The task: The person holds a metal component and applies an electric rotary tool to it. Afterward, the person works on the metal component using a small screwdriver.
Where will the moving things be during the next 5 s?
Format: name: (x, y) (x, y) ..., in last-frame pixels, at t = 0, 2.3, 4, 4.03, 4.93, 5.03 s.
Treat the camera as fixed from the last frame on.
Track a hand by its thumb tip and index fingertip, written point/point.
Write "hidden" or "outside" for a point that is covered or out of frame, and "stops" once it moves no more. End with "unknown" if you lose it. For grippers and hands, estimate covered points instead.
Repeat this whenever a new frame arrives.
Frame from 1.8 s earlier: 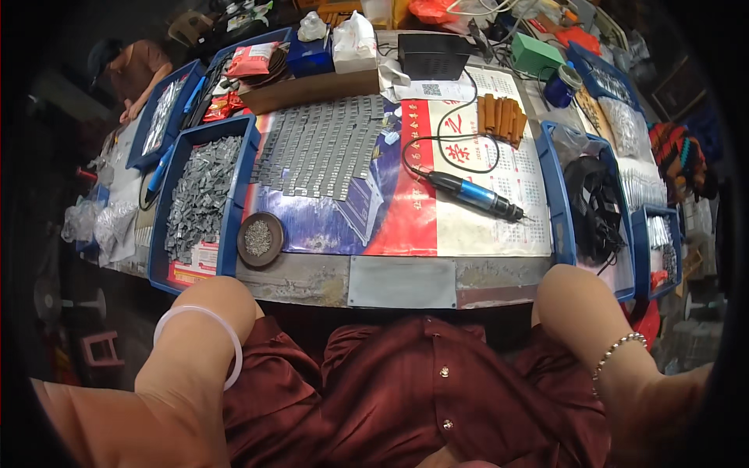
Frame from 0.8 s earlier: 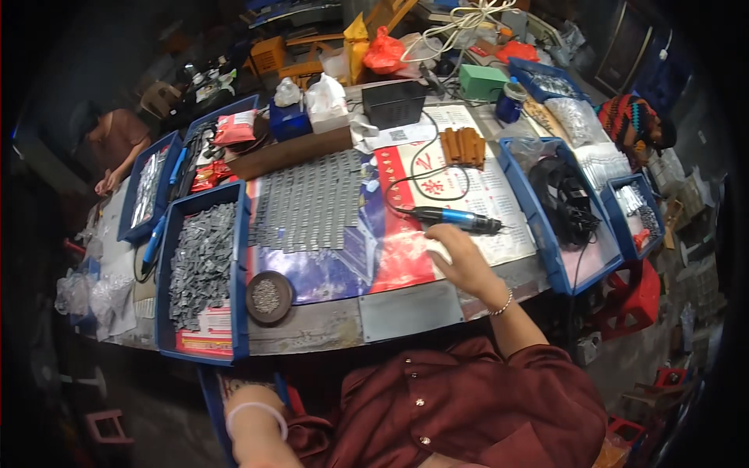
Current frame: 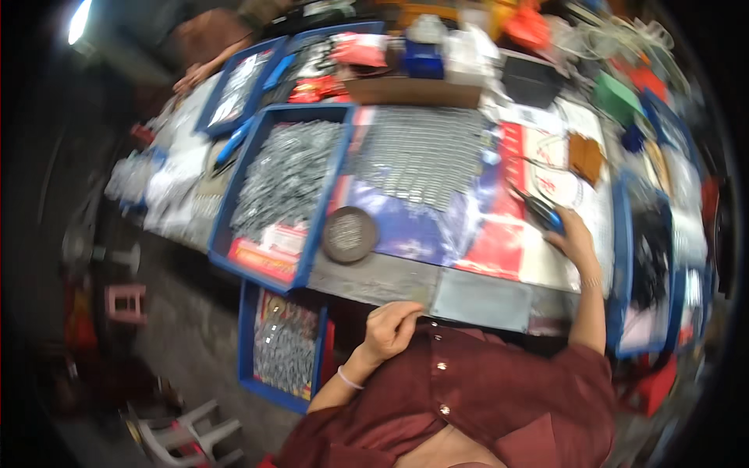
blue and black electric screwdriver: (547, 215) (578, 280) (593, 290) (591, 291) (584, 282) (591, 282)
left hand: (410, 311)/(417, 306) outside (516, 458)/(529, 446) (508, 441)/(524, 430) (456, 238)/(458, 222) (458, 226)/(458, 209)
right hand: (548, 237)/(556, 208) (552, 299)/(561, 265) (572, 308)/(579, 265) (571, 308)/(578, 265) (565, 300)/(574, 257) (567, 302)/(575, 260)

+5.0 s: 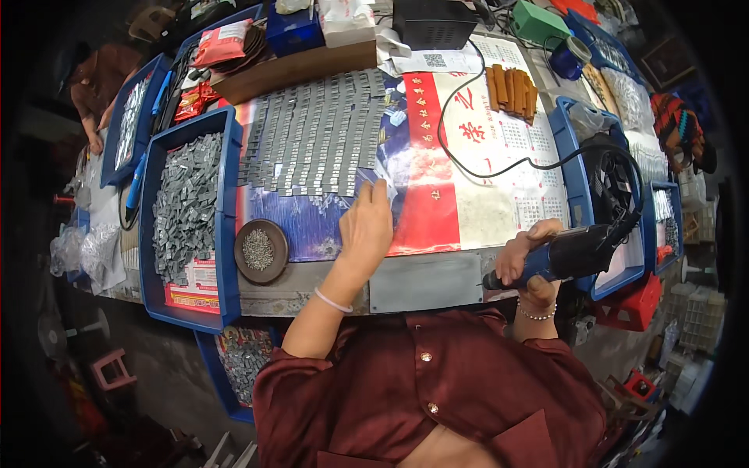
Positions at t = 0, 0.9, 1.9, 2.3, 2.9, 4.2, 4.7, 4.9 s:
blue and black electric screwdriver: (559, 259) (544, 247) (542, 256) (536, 250) (540, 247) (501, 262) (507, 258) (511, 256)
left hand: (386, 203)/(382, 184) (388, 203)/(384, 183) (364, 99)/(375, 85) (360, 100)/(374, 86) (353, 106)/(365, 92) (250, 245)/(247, 244) (243, 249)/(242, 253) (245, 251)/(246, 256)
right hand: (531, 285)/(534, 228) (522, 275)/(522, 222) (508, 286)/(506, 236) (502, 283)/(496, 235) (509, 279)/(504, 228) (459, 305)/(452, 252) (469, 298)/(462, 248) (474, 296)/(466, 246)

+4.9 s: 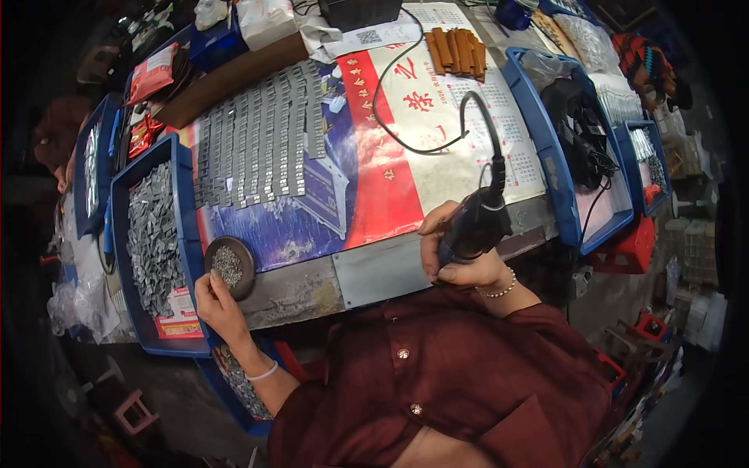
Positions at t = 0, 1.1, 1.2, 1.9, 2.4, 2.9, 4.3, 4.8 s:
blue and black electric screwdriver: (473, 228) (486, 318) (482, 319) (500, 319) (500, 311) (492, 305) (465, 293) (449, 289)
left hand: (214, 273)/(217, 277) (342, 265)/(362, 274) (343, 265)/(363, 274) (354, 264)/(369, 264) (381, 271)/(379, 265) (387, 273)/(378, 268) (377, 267)/(373, 263) (380, 266)/(376, 261)
right hand: (438, 278)/(422, 226) (497, 375)/(526, 279) (494, 379)/(524, 287) (497, 377)/(530, 289) (498, 372)/(532, 281) (496, 364)/(521, 273) (468, 351)/(479, 259) (450, 356)/(469, 261)

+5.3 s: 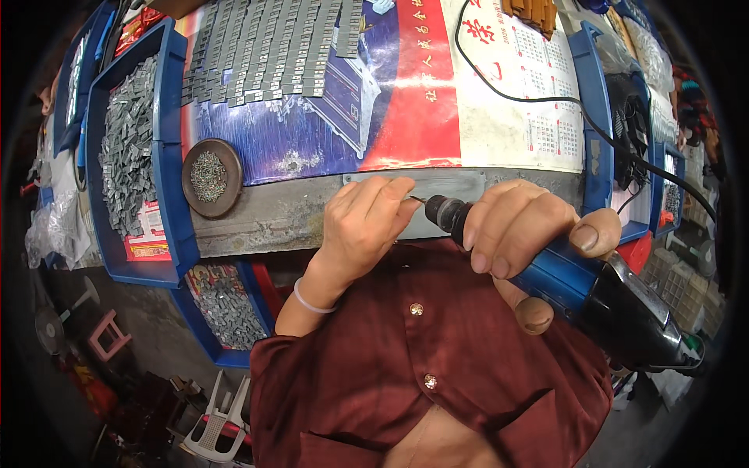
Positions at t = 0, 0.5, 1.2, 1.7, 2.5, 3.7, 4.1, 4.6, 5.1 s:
blue and black electric screwdriver: (559, 276) (563, 279) (598, 237) (592, 209) (524, 177) (477, 175) (456, 157) (453, 139) (468, 108)
small grey metal component: hidden hidden hidden (386, 104) (402, 142) (407, 142) hidden hidden hidden
left hand: (404, 201)/(409, 184) (408, 201)/(409, 183) (378, 106)/(357, 50) (412, 160)/(395, 102) (400, 150)/(398, 138) (400, 159)/(401, 138) (403, 159)/(406, 119) (402, 160)/(403, 119) (401, 156)/(406, 127)
right hand: (531, 344)/(614, 230) (527, 339)/(603, 242) (555, 275)/(626, 196) (552, 248)/(618, 170) (485, 231)/(547, 142) (428, 218)/(480, 149) (418, 212)/(459, 126) (418, 187)/(451, 120) (450, 168)/(483, 64)

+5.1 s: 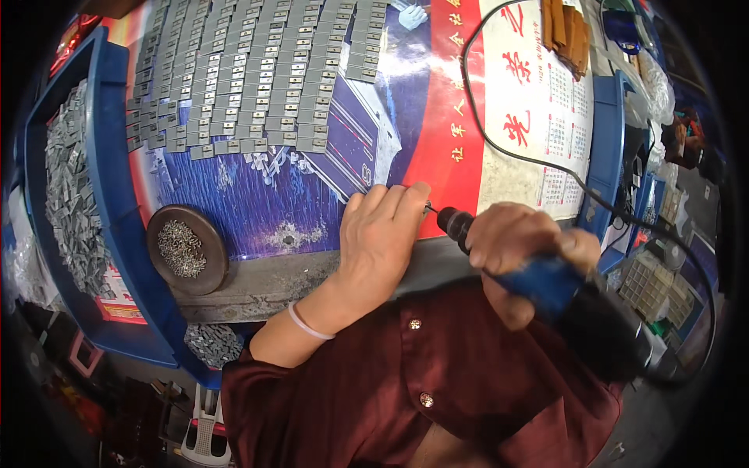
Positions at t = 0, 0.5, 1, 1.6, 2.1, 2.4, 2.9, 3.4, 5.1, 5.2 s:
blue and black electric screwdriver: (543, 284) (589, 229) (612, 256) (571, 133) (428, 20) (368, 42) (392, 35) (500, 81) (537, 346) (531, 347)
left hand: (413, 217)/(426, 192) (417, 206)/(420, 199) (448, 250)/(458, 217) (505, 186)/(515, 136) (461, 144)/(444, 113) (435, 165)/(420, 127) (449, 155)/(433, 117) (496, 201)/(476, 150) (410, 215)/(411, 206) (412, 217)/(414, 208)
right hand: (504, 335)/(580, 243) (608, 226)/(612, 177) (624, 255)/(625, 208) (592, 212)/(599, 109) unknown

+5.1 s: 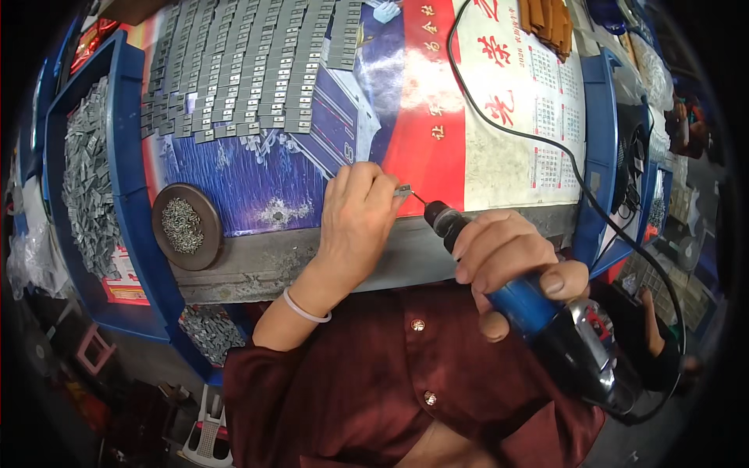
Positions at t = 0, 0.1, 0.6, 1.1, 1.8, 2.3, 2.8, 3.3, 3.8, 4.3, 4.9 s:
blue and black electric screwdriver: (523, 307) (514, 304) (499, 294) (504, 291) (537, 291) (577, 346) (579, 375) (580, 364) (537, 310) (513, 287) (507, 287)
left hand: (397, 197)/(396, 186) (399, 198)/(398, 187) (395, 205)/(398, 187) (396, 205)/(401, 186) (395, 188)/(400, 180) (415, 230)/(433, 207) (427, 242)/(440, 235) (425, 239)/(432, 220) (396, 198)/(394, 179) stops
right hand: (478, 343)/(557, 283) (471, 343)/(549, 286) (448, 324)/(518, 283) (456, 327)/(524, 277) (491, 333)/(578, 271) (538, 384)/(618, 331) (538, 410)/(617, 368) (542, 395)/(618, 351) (489, 350)/(573, 289) (463, 327)/(529, 269) (450, 318)/(517, 269)

